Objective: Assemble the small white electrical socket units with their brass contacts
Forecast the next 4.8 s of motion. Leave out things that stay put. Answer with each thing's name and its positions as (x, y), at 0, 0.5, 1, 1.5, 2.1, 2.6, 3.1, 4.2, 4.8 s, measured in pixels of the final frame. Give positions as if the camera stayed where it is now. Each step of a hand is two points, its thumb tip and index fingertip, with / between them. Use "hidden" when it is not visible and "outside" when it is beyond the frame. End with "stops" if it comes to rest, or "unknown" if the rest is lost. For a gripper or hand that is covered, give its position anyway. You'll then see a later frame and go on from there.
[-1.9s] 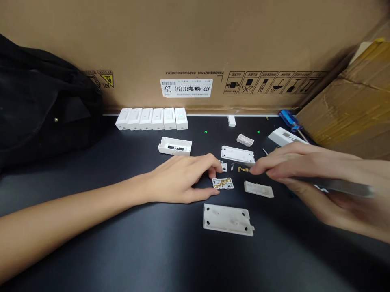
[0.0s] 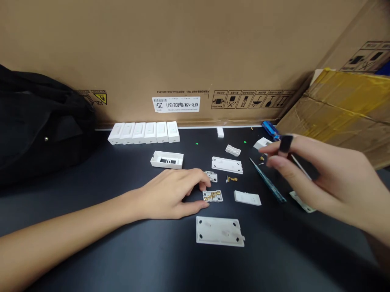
metal tweezers: (284, 148) (304, 148) (321, 191) hidden hidden hidden hidden hidden hidden
brass contact piece: (232, 179) (232, 179) (232, 179) hidden hidden (240, 181) (237, 184) hidden hidden
left hand: (206, 204)/(203, 190) (206, 203)/(202, 192) (206, 203)/(202, 191) (205, 206)/(204, 193) (204, 207)/(205, 196) (204, 206)/(204, 195) (202, 208)/(205, 196) (202, 207)/(204, 194) (202, 187)/(203, 179)
right hand: (269, 159)/(270, 163) (304, 149)/(302, 150) (275, 159)/(273, 159) (232, 178)/(226, 183) (236, 179)/(230, 183) (245, 179)/(244, 185) (243, 183)/(241, 187) (232, 180)/(227, 184) (233, 176)/(234, 176)

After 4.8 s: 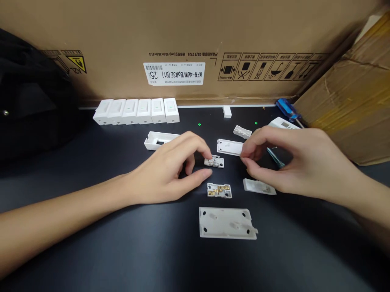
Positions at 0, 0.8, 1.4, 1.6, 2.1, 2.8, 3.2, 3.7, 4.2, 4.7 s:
small white socket inner cover: (214, 161) (215, 164) (214, 163) (214, 164) (215, 165) (209, 167) (209, 171) (205, 163) stops
tiny silver metal contact: (241, 157) (213, 160) (211, 162) hidden hidden hidden hidden hidden hidden hidden
left hand: (208, 173)/(209, 163) (206, 168)/(207, 159) (205, 168)/(207, 160) (205, 170)/(207, 160) (205, 171)/(206, 162) (207, 176)/(198, 164) (209, 182)/(196, 165) (196, 172)/(192, 158) (200, 169)/(188, 159) (205, 172)/(185, 158)
right hand: (247, 159)/(249, 160) (217, 166)/(236, 163) (218, 165)/(233, 166) (223, 162)/(230, 167) (222, 161)/(220, 169) (213, 159)/(209, 170) (214, 164)/(205, 178) (215, 156)/(215, 166) (215, 156)/(216, 165) (217, 160)/(216, 164)

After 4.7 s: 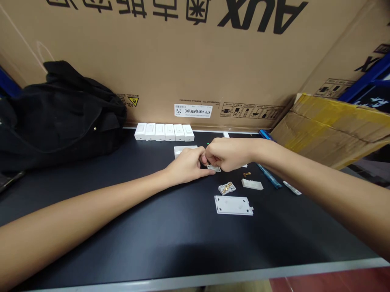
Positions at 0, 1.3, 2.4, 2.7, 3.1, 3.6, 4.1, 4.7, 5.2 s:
small white socket inner cover: (214, 168) (214, 170) (210, 169) (207, 167) (208, 167) (208, 166) (209, 166) (209, 167) (206, 165)
left hand: (216, 174)/(203, 164) (217, 176)/(203, 162) (209, 174)/(204, 164) (214, 178)/(203, 161) (210, 174)/(203, 159) (207, 171)/(206, 160) (205, 171)/(204, 161) (211, 165)/(209, 160) (214, 173)/(199, 158)
right hand: (225, 165)/(225, 166) (223, 167)/(224, 169) (209, 174)/(210, 166) (206, 174)/(206, 166) (206, 172)/(209, 166) (205, 170)/(213, 166) (206, 172)/(212, 166) (208, 172)/(207, 163) (204, 172)/(202, 164)

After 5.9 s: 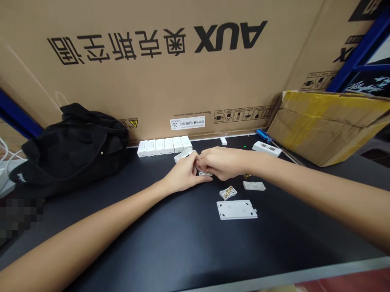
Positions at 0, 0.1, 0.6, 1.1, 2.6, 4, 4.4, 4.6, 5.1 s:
small white socket inner cover: (205, 173) (201, 171) (207, 175) (208, 175) (228, 172) (232, 174) (235, 172) stops
left hand: (213, 177)/(199, 167) (210, 175)/(199, 168) (201, 178)/(199, 171) (212, 179)/(200, 166) (234, 183)/(230, 171) (222, 192)/(224, 180) (222, 191)/(229, 191) stops
right hand: (211, 170)/(211, 175) (213, 170)/(211, 176) (211, 176)/(214, 174) (204, 179)/(208, 173) (230, 173)/(232, 173) (233, 176)/(235, 178) unknown

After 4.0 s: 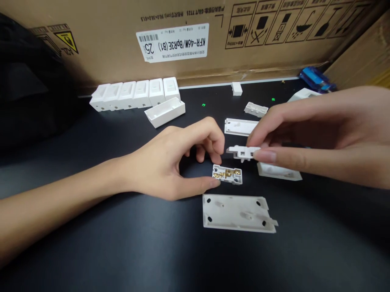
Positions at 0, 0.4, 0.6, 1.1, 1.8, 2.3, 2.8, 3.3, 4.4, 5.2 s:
small white socket base with brass contacts: (227, 174) (227, 174) (227, 174) (227, 174) (227, 174) (227, 174) (227, 177) (228, 176) (225, 177) (220, 157)
small white socket inner cover: (244, 152) (250, 147) (253, 144) (250, 147) (246, 152) (231, 157) (228, 164) (228, 170) (225, 172) (221, 152)
left hand: (215, 179)/(222, 162) (215, 178)/(229, 180) (216, 177)/(231, 181) (216, 177)/(229, 181) (212, 180)/(221, 172) (218, 181)/(225, 152) (212, 180)/(223, 156) (213, 178)/(220, 164) (212, 175)/(210, 183) (175, 128)/(177, 132)

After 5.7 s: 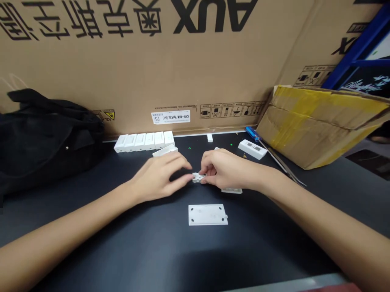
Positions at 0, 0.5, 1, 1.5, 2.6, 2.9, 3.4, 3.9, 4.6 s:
small white socket inner cover: (197, 176) (198, 177) (198, 177) (196, 174) (196, 174) (197, 175) (199, 178) (197, 171) (194, 168)
left hand: (187, 173)/(185, 170) (195, 181)/(193, 183) (196, 182)/(189, 184) (194, 180)/(187, 182) (195, 180)/(197, 173) (196, 182)/(198, 173) (198, 185)/(200, 177) (199, 179)/(200, 168) (197, 179)/(195, 162)
right hand: (203, 181)/(205, 181) (201, 180)/(207, 183) (203, 183)/(203, 182) (193, 177)/(198, 181) (196, 178)/(197, 183) (197, 184)/(199, 183) (198, 184)/(201, 188) (190, 183)/(205, 185) (195, 177)/(198, 184)

